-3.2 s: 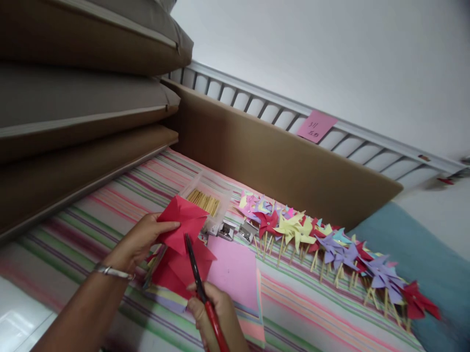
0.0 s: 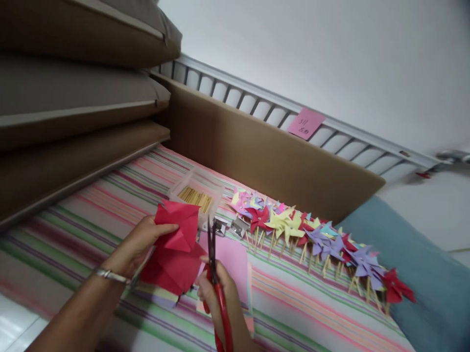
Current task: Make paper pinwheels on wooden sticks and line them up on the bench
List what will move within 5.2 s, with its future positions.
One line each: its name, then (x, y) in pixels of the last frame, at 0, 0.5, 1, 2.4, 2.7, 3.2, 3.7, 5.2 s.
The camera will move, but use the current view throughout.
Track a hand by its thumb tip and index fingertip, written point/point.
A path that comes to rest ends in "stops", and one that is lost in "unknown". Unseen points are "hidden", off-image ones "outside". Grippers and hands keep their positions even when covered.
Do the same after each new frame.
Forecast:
red paper square for pinwheel: (178, 226) (164, 227) (165, 226) (167, 235) (195, 275) (217, 255) (174, 228) (164, 231)
red-handled scissors: (215, 282) (192, 292) (191, 293) (219, 289) (235, 275) (250, 276) (206, 288) (193, 295)
left hand: (184, 227)/(184, 224) (166, 228)/(169, 224) (169, 229)/(171, 226) (169, 236)/(173, 233) (198, 280)/(201, 276) (220, 257)/(219, 256) (178, 230)/(178, 226) (167, 232)/(170, 229)
right hand: (199, 272)/(199, 260) (176, 298)/(175, 291) (176, 299)/(175, 291) (206, 293)/(203, 270) (216, 271)/(223, 249) (237, 260)/(244, 250) (189, 286)/(188, 273) (176, 306)/(177, 300)

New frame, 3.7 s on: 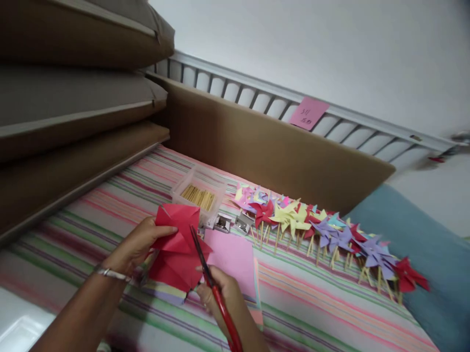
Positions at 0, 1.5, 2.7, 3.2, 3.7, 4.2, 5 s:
red paper square for pinwheel: (178, 228) (169, 231) (204, 226) (210, 233) (197, 228) (196, 231) (206, 238)
red-handled scissors: (213, 286) (202, 292) (268, 299) stops
left hand: (182, 229)/(182, 226) (171, 232)/(174, 228) (199, 231)/(207, 230) (213, 235)/(211, 234) (201, 231)/(199, 227) (200, 233)/(196, 232) (211, 241)/(206, 236)
right hand: (196, 283)/(195, 271) (185, 303)/(186, 298) (213, 238)/(208, 237) (216, 242)/(213, 242) (210, 263)/(197, 246) (204, 259)/(194, 256) (208, 250)/(207, 253)

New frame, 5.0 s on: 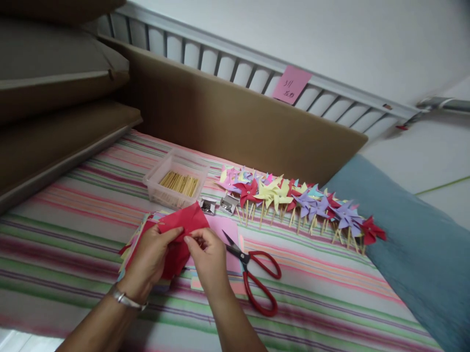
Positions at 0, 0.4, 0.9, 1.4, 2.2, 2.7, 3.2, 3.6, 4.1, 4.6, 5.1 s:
red paper square for pinwheel: (185, 224) (187, 225) (186, 227) (191, 242) (194, 236) (172, 223) (172, 222) (174, 225) (186, 230) stops
left hand: (189, 227)/(185, 223) (191, 230)/(185, 229) (192, 231)/(185, 226) (196, 243)/(191, 228) (197, 237)/(188, 240) (174, 223)/(170, 223) (172, 225)/(171, 224) (175, 228)/(173, 228) (188, 238)/(186, 236) (189, 242)/(185, 241) (188, 242)/(184, 241)
right hand: (188, 236)/(186, 239) (192, 233)/(192, 239) (193, 233)/(193, 234) (193, 241)/(203, 214) (197, 233)/(212, 210) (196, 238)/(203, 212) (190, 246)/(174, 243) (184, 248)/(175, 249) (190, 241)/(189, 247) stops

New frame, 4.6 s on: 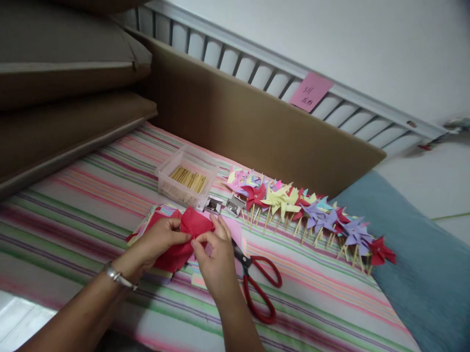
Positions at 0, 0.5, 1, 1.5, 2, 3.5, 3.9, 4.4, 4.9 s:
red paper square for pinwheel: (194, 228) (194, 229) (193, 230) (200, 249) (211, 234) (189, 226) (194, 228) (193, 230) (195, 234)
left hand: (196, 237)/(191, 236) (195, 237)/(191, 236) (195, 239)/(189, 238) (197, 257)/(197, 255) (206, 231)/(207, 226) (192, 226)/(191, 224) (197, 232)/(196, 228) (198, 233)/(196, 232) (196, 236)/(192, 236)
right hand: (197, 241)/(193, 245) (197, 241)/(194, 245) (198, 241)/(196, 242) (200, 251)/(202, 222) (214, 228)/(219, 213) (194, 236)/(190, 240) (199, 234)/(195, 241) (199, 234)/(198, 239) (204, 232)/(205, 232)

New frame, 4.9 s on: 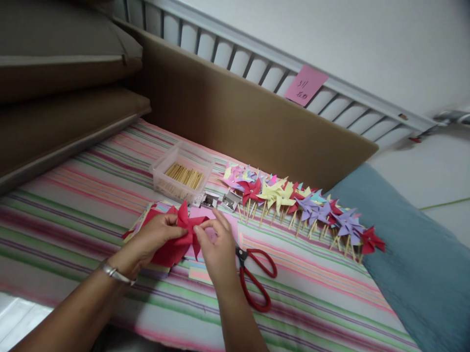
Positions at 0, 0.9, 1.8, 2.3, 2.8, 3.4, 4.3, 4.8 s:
red paper square for pinwheel: (190, 229) (202, 228) (184, 218) (177, 215) (182, 219) (186, 224) stops
left hand: (191, 231)/(188, 231) (205, 229)/(204, 222) (186, 220)/(182, 217) (181, 214)/(180, 213) (188, 220)/(187, 220) (193, 228)/(191, 228) stops
right hand: (199, 227)/(200, 227) (205, 225)/(214, 207) (195, 229)/(203, 205) (199, 236)/(184, 226) (191, 231)/(187, 234) (195, 231)/(192, 235) (197, 231)/(195, 232) (195, 229)/(196, 227)

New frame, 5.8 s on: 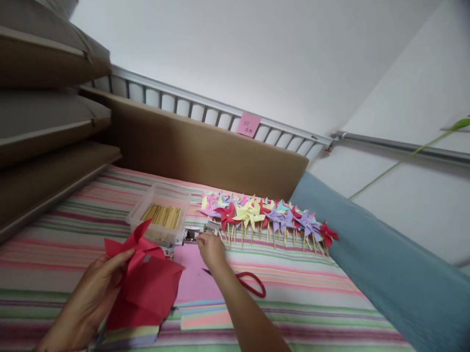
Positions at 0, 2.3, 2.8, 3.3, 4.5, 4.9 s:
red paper square for pinwheel: (135, 248) (114, 247) (120, 250) (123, 249) (185, 264) (190, 267)
left hand: (140, 255)/(139, 252) (120, 250)/(117, 253) (125, 253)/(123, 255) (128, 253)/(125, 254) (189, 262)/(186, 260) (197, 267)/(194, 264)
right hand: (201, 240)/(195, 240) (190, 231)/(192, 235) (201, 275)/(199, 279) (200, 280)/(194, 278) (200, 271)/(195, 275) (198, 274)/(193, 275)

